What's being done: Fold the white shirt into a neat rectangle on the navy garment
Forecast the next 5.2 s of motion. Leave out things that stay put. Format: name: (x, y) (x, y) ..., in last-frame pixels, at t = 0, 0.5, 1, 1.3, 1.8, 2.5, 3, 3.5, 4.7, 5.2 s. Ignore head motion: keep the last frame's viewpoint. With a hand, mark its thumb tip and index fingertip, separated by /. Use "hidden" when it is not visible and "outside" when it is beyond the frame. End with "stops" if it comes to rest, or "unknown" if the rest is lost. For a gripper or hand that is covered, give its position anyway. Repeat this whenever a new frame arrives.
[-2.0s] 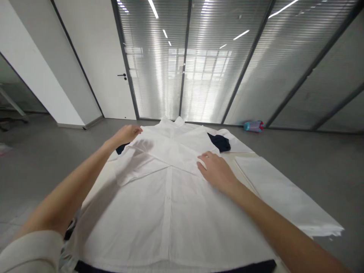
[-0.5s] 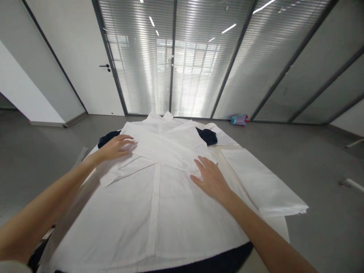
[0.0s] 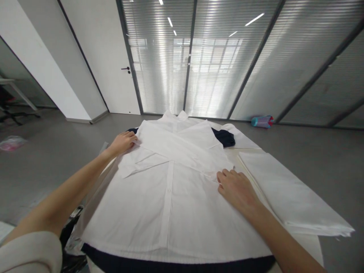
white button-up shirt: (170, 176) (168, 176) (170, 177) (170, 176) (171, 176) (170, 176) (171, 170) (171, 167) (169, 178) (169, 181)
left hand: (134, 142)/(137, 142) (131, 140)/(130, 140) (133, 181)/(136, 175) (129, 175)/(131, 171) (130, 177)/(131, 177) (159, 163)/(161, 151) (111, 209)/(117, 190) (76, 220)/(87, 210) (38, 260)/(57, 243) (146, 130)/(146, 130)
right hand: (225, 182)/(221, 183) (219, 185)/(217, 188) (211, 184)/(214, 185) (210, 184)/(213, 185) (208, 182)/(213, 184) (203, 178)/(209, 164) (213, 182)/(215, 167) (246, 217)/(247, 207) outside (195, 147)/(195, 149)

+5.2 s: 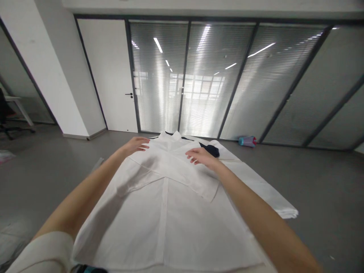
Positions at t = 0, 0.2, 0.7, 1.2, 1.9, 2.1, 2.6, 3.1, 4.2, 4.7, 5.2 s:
left hand: (150, 142)/(150, 142) (162, 136)/(159, 133) (168, 136)/(164, 130) (165, 142)/(165, 142) (170, 147)/(171, 142) (168, 147)/(170, 142) (168, 143)/(171, 139) (171, 146)/(171, 140) (244, 246)/(241, 239) (222, 233)/(220, 235) (181, 244)/(172, 246)
right hand: (186, 154)/(186, 156) (180, 142)/(180, 143) (175, 141)/(175, 142) (179, 141)/(179, 135) (171, 143)/(171, 142) (169, 146)/(171, 142) (170, 142)/(174, 139) (174, 142)/(183, 140) (202, 156)/(203, 156) (198, 149)/(197, 150) (171, 152)/(172, 149)

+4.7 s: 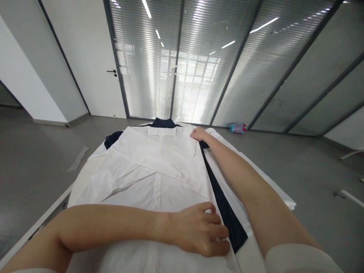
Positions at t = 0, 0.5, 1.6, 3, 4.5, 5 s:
white button-up shirt: (157, 184) (147, 186) (145, 188) (148, 180) (147, 182) (136, 199)
left hand: (225, 243)/(221, 242) (176, 259)/(166, 262) (160, 271)/outside (204, 254)/(215, 216) (181, 166)/(177, 167) (174, 211)/(172, 206)
right hand: (193, 138)/(193, 139) (164, 142)/(164, 138) (163, 143)/(163, 142) (159, 161)/(163, 149) (161, 156)/(158, 163) (138, 217)/(134, 214)

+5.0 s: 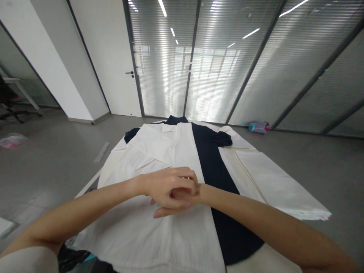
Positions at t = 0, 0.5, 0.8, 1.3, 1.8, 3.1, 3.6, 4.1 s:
white button-up shirt: (159, 178) (159, 178) (159, 178) (156, 195) (154, 212) (171, 171) (170, 176) (175, 171)
left hand: (188, 202)/(186, 198) (173, 213)/(176, 206) (136, 172)/(126, 182) (96, 211)/(87, 215) (123, 198)/(112, 197) unknown

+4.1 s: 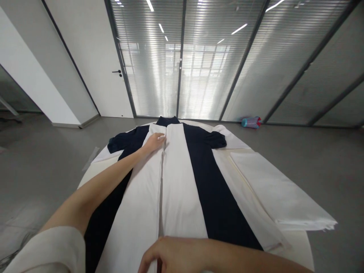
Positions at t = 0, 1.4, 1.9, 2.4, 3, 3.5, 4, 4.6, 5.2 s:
white button-up shirt: (162, 186) (163, 183) (163, 181) (163, 183) (161, 192) (162, 191) (161, 195) (155, 232) outside
left hand: (164, 138)/(164, 136) (166, 132)/(163, 131) (162, 127)/(162, 127) (158, 138)/(163, 140) (159, 150)/(163, 152) (161, 151)/(164, 151) (156, 168)/(160, 161) unknown

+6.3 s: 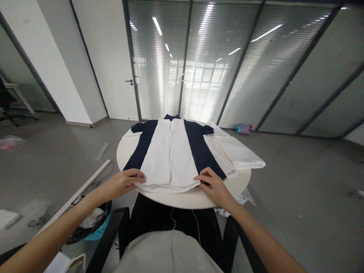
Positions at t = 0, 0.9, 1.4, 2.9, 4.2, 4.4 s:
white button-up shirt: (170, 153) (171, 142) (170, 140) (171, 146) stops
left hand: (137, 182)/(146, 183) (157, 137)/(154, 140) (152, 151)/(146, 138) (152, 158)/(152, 160) (167, 152)/(170, 151) (168, 157)/(171, 150)
right hand: (200, 181)/(194, 181) (190, 140)/(190, 141) (191, 154)/(191, 146) (196, 158)/(195, 156) (178, 147)/(179, 146) (167, 154)/(170, 147)

